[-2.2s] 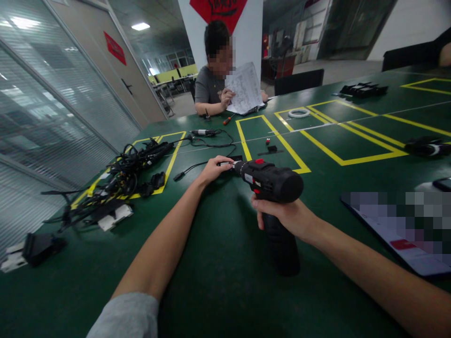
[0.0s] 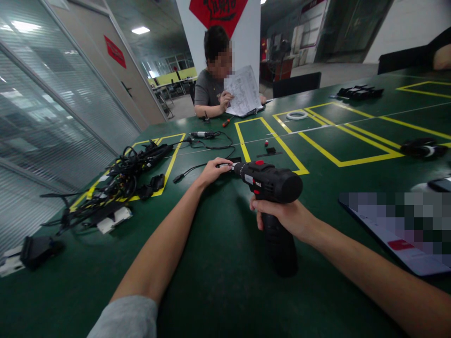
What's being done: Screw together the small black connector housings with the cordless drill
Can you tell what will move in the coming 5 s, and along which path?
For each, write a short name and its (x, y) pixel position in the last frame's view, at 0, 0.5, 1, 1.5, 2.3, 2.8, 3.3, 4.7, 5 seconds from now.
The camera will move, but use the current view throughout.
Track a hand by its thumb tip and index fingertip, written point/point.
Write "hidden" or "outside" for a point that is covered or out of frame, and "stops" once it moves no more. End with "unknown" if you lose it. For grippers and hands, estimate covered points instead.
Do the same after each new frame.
right hand: (250, 205)/(251, 209) (257, 207)/(250, 207) (257, 210)/(252, 208) (255, 212)/(251, 211) (252, 214)/(252, 209) stops

